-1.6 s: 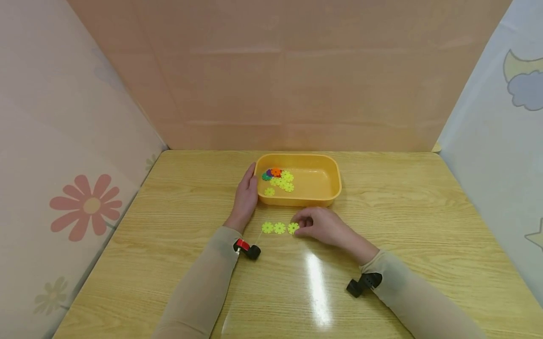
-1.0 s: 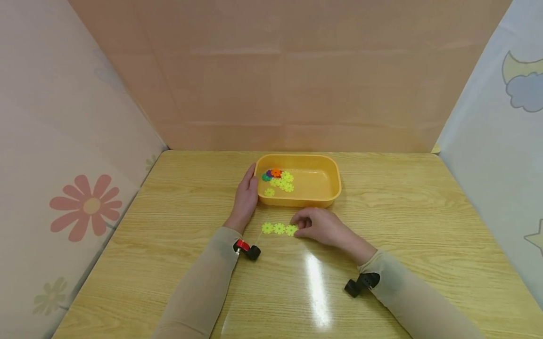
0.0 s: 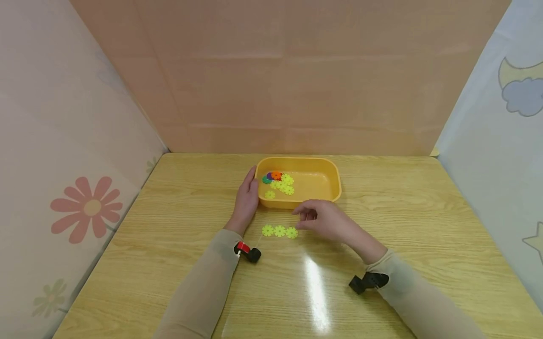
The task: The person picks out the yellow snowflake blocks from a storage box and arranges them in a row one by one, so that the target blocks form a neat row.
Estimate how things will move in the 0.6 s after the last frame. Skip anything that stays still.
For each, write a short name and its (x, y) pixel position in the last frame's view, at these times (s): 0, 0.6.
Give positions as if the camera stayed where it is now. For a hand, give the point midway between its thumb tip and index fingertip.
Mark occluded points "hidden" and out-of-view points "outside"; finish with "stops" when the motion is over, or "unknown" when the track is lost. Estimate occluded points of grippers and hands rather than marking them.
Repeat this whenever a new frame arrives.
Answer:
right hand: (300, 224) (298, 182)

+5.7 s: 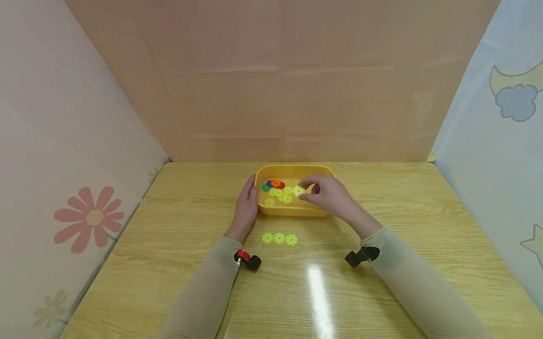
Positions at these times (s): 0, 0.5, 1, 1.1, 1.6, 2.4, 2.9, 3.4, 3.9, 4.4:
yellow snowflake block: (298, 191) (304, 204) (307, 220) (307, 222) (306, 235) (306, 239) stops
right hand: (304, 194) (310, 208) (313, 223) (313, 227) (312, 239) (312, 242) (312, 242) (313, 241) (314, 227) (305, 196)

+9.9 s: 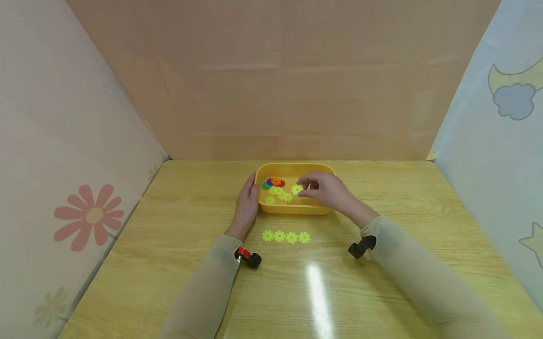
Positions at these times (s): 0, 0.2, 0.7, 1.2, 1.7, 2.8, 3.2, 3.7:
yellow snowflake block: (297, 190) (300, 195) (308, 205) (312, 222) (316, 234) stops
right hand: (302, 191) (305, 198) (314, 210) (319, 226) (323, 237) (323, 240) (322, 230) (309, 203)

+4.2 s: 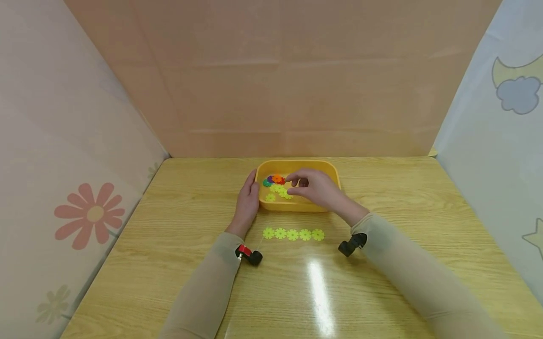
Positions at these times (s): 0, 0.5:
right hand: (291, 189) (280, 188)

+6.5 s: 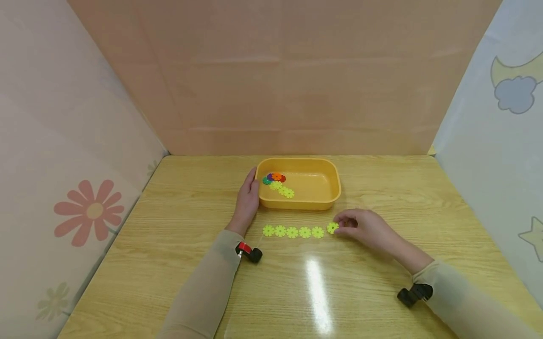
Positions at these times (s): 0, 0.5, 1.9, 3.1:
right hand: (340, 230) (338, 233) (320, 195) (294, 184)

